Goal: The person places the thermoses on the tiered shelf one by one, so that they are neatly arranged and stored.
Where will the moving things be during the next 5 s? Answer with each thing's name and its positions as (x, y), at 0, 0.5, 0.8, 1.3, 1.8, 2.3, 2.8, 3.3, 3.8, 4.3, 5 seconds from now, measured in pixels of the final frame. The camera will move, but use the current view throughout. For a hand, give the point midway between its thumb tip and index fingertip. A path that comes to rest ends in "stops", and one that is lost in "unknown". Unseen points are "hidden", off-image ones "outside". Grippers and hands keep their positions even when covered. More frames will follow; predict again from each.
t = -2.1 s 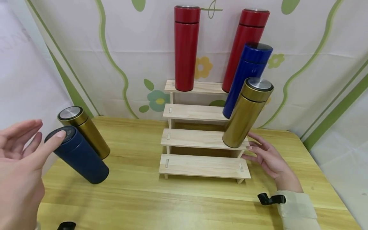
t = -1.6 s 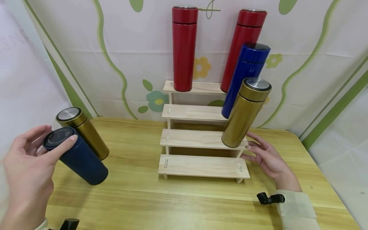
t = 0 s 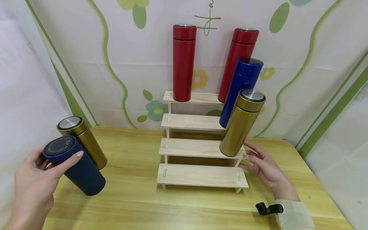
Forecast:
matte navy blue thermos: (76, 167) (77, 167) (76, 167) (79, 165) (91, 161) (107, 161) (109, 162) (115, 153) (135, 142) (152, 130) (163, 117)
left hand: (65, 149) (65, 148) (65, 148) (70, 148) (83, 144) (96, 144) (99, 145) (107, 135) (133, 122) (153, 109) (168, 92)

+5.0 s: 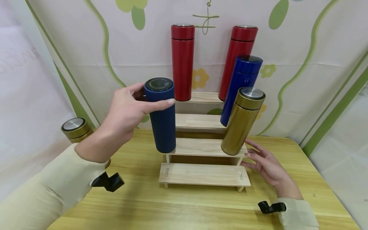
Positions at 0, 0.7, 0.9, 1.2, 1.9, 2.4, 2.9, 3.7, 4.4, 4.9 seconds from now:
matte navy blue thermos: (162, 117) (168, 102) (170, 96) (171, 91) (176, 89) (179, 90) stops
left hand: (166, 92) (172, 71) (174, 67) (175, 62) (181, 59) (185, 61) (185, 62) (184, 64) (164, 77) (108, 95)

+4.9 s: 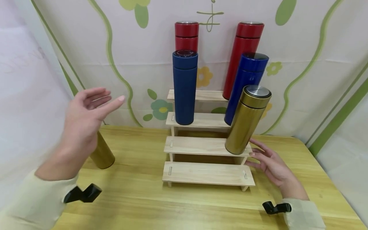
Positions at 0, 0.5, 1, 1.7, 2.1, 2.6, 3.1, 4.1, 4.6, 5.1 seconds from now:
gold thermos with silver top: (100, 149) (100, 149) (100, 149) (92, 143) (91, 144) (91, 141) (92, 142) (105, 144) (111, 145) (123, 141)
left hand: (112, 94) (76, 117) (74, 125) (85, 130) (85, 129) (83, 125) (85, 126) (98, 129) (105, 129) (121, 126)

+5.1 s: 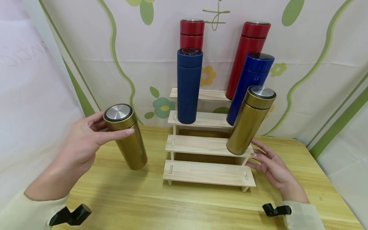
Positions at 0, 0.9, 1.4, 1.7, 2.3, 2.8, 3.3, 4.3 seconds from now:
gold thermos with silver top: (128, 138) (160, 127) (175, 121) (182, 118) stops
left hand: (124, 123) (161, 108) (179, 104) (186, 100) (192, 97) (192, 98) (190, 99) (186, 100)

